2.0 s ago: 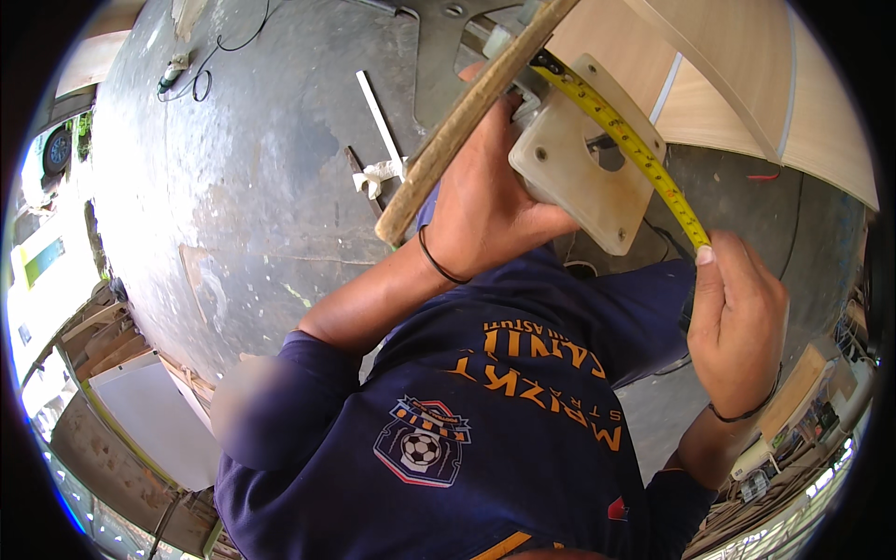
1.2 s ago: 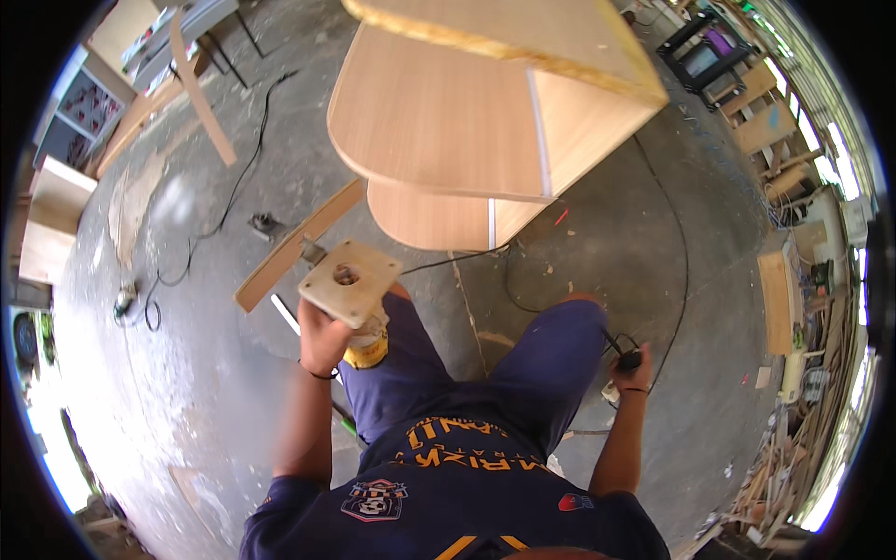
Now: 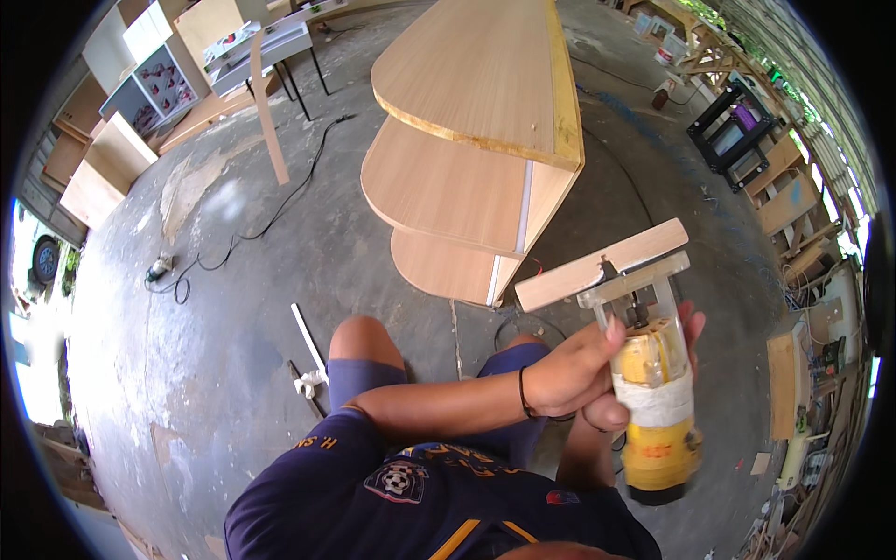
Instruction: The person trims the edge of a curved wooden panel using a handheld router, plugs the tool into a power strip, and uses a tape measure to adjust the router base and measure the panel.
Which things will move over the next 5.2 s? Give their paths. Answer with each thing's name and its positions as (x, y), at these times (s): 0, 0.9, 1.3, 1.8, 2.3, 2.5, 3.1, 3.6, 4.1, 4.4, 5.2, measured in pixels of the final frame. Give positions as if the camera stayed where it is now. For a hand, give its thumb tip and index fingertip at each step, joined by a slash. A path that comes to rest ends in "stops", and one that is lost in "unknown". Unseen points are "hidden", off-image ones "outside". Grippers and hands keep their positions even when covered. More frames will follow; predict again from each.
yellow handheld router with wooden guide: (652, 385) (754, 214) (742, 169) (681, 140) (665, 163) (660, 173) (647, 182) (623, 155) (617, 135) (619, 125) (621, 106)

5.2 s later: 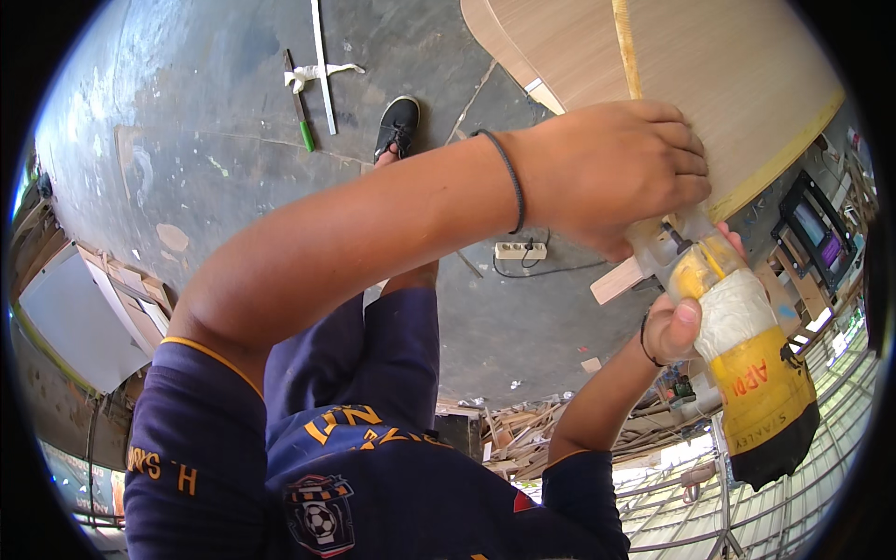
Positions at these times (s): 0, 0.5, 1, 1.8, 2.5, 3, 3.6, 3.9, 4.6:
left hand: (623, 236)/(701, 190) (625, 232)/(701, 189) (631, 232)/(702, 195) (636, 230)/(707, 190) stops

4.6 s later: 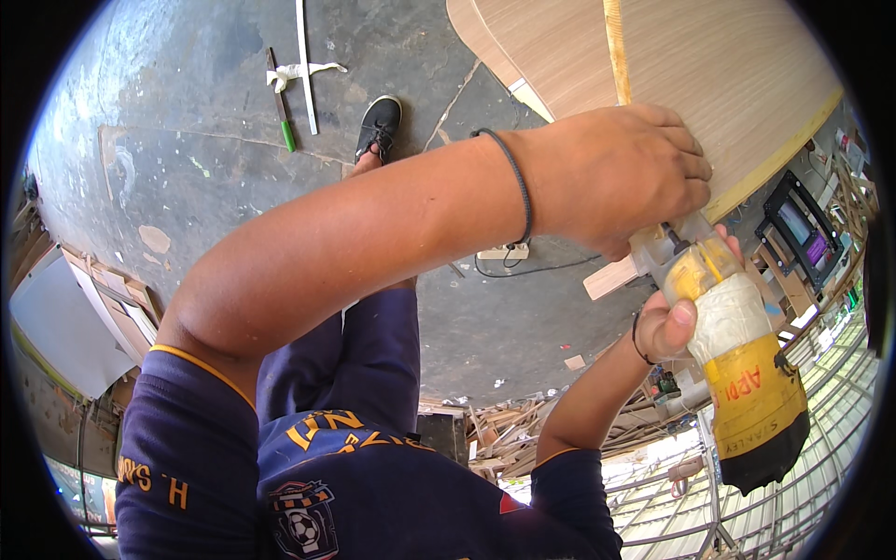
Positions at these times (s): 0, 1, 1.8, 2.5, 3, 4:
yellow handheld router with wooden guide: (728, 322) (733, 318) (717, 327) (619, 394) (634, 384) (725, 324)
left hand: (622, 229)/(696, 195) (625, 226)/(697, 193) (615, 238)/(700, 199) (596, 180)/(661, 164) (596, 180)/(665, 161) (623, 223)/(695, 182)
right hand: (688, 307)/(759, 275) (693, 304)/(765, 270) (677, 311)/(756, 288) (558, 383)/(660, 369) (566, 367)/(685, 352) (686, 311)/(756, 273)

